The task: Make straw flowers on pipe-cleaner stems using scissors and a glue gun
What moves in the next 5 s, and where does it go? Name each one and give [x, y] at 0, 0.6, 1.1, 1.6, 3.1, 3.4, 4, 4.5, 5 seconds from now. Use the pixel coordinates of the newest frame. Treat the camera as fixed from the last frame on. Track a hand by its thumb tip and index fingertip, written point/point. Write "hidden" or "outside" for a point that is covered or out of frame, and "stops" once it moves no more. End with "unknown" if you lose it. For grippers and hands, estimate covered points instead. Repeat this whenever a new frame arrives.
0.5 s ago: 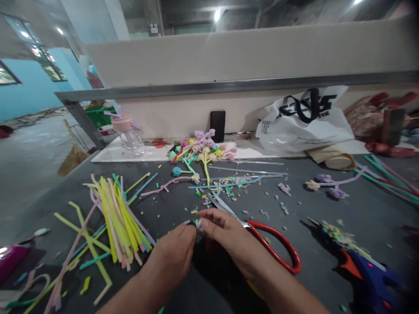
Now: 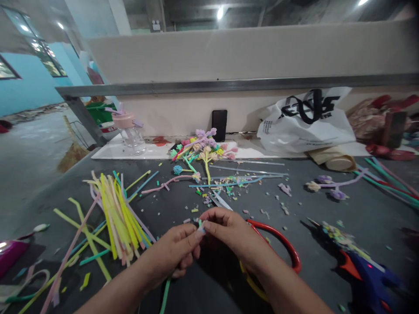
pastel straw flower on green pipe-cleaner stem: [200, 227] [199, 226] [196, 219] [197, 221] [194, 220] [196, 220] [196, 217] [196, 219] [191, 216]
left hand: [203, 231]/[199, 247] [202, 230]/[201, 247] [196, 226]/[194, 242] [197, 228]/[194, 246] [195, 226]/[197, 235] [195, 226]/[193, 242] [195, 222]/[195, 236] [198, 227]/[194, 240] [190, 219]/[192, 237]
right hand: [201, 224]/[201, 223] [206, 219]/[200, 215] [209, 220]/[199, 221] [207, 224]/[204, 230] [211, 222]/[204, 224] [205, 228]/[202, 228] [207, 226]/[205, 225] [203, 225]/[203, 228] [208, 225]/[210, 228]

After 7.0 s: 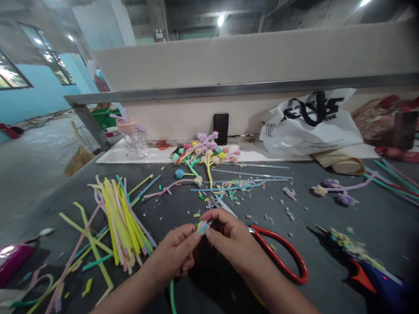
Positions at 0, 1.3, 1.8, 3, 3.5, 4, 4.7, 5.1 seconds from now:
pastel straw flower on green pipe-cleaner stem: [202, 228] [198, 225] [198, 226] [201, 227] [201, 230] [201, 230] [203, 224] [226, 210]
left hand: [203, 231]/[199, 246] [195, 235]/[193, 249] [193, 239]/[198, 250] [201, 231]/[200, 247] [201, 231]/[202, 247] [200, 231]/[202, 246] [202, 228]/[202, 239] [225, 218]/[225, 228]
right hand: [204, 229]/[202, 222] [211, 227]/[206, 233] [208, 233]/[205, 238] [209, 226]/[207, 231] [211, 230]/[209, 237] [211, 232]/[207, 239] [226, 212]/[219, 216] [244, 218]/[240, 205]

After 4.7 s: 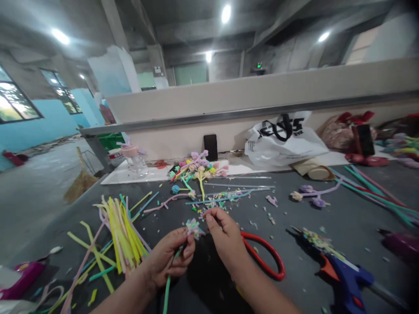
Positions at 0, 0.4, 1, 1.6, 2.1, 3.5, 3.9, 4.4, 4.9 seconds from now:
pastel straw flower on green pipe-cleaner stem: [192, 229] [206, 213] [198, 215] [202, 218] [201, 215] [205, 215] [205, 213] [202, 214] [201, 215]
left hand: [190, 232]/[190, 241] [206, 220]/[207, 229] [199, 220]/[200, 228] [203, 219]/[203, 231] [198, 216]/[202, 227] [206, 218]/[205, 229] [205, 216]/[205, 227] [203, 218]/[204, 227] [199, 217]/[204, 226]
right hand: [208, 216]/[204, 220] [219, 218]/[216, 209] [201, 226]/[199, 213] [200, 223]/[200, 218] [204, 220]/[209, 212] [205, 221]/[209, 224] [206, 219]/[209, 223] [205, 219]/[206, 222] [208, 216]/[209, 215]

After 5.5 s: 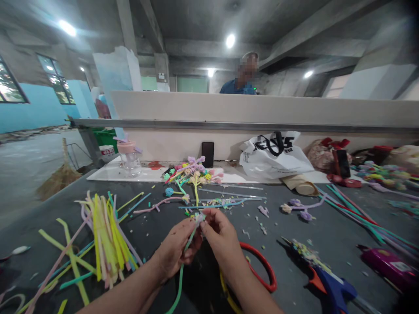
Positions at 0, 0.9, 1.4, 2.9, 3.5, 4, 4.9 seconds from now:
pastel straw flower on green pipe-cleaner stem: [198, 220] [198, 220] [195, 219] [193, 223] [188, 218] [193, 218] [201, 217]
left hand: [198, 220]/[199, 231] [199, 223]/[198, 232] [194, 222]/[197, 230] [191, 228]/[193, 229] [188, 226]/[186, 234] [190, 223]/[195, 227] [198, 234]/[201, 232]
right hand: [202, 222]/[202, 213] [206, 221]/[205, 213] [202, 222]/[200, 222] [198, 225]/[200, 226] [204, 220]/[204, 227] [204, 225]/[204, 224] [201, 221]/[200, 229]

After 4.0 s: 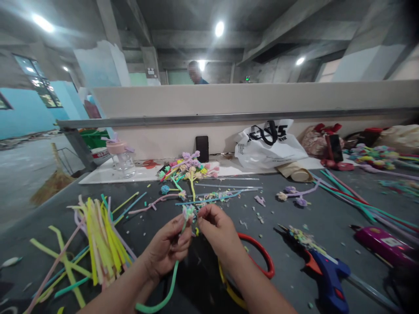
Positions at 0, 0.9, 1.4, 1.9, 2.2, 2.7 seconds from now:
pastel straw flower on green pipe-cleaner stem: [188, 214] [196, 212] [193, 216] stops
left hand: [185, 220]/[191, 223] [194, 229]/[197, 228] [192, 219]/[191, 222] [195, 222]/[191, 223] [192, 219]/[197, 218] [194, 222]/[200, 229]
right hand: [199, 220]/[200, 219] [195, 217]/[195, 224] [193, 220]/[194, 228] [192, 223]/[194, 230] [192, 220]/[193, 229] [193, 222]/[197, 233]

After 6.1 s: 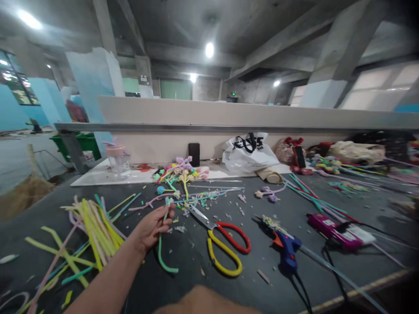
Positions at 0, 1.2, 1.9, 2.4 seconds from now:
pastel straw flower on green pipe-cleaner stem: [167, 208] [189, 218] [189, 220] [188, 221]
long yellow straw: hidden [209, 232] [212, 238] [177, 232]
left hand: [170, 208]/[174, 207] [187, 220]/[182, 227] [195, 235]/[208, 220] [170, 245]/[174, 247]

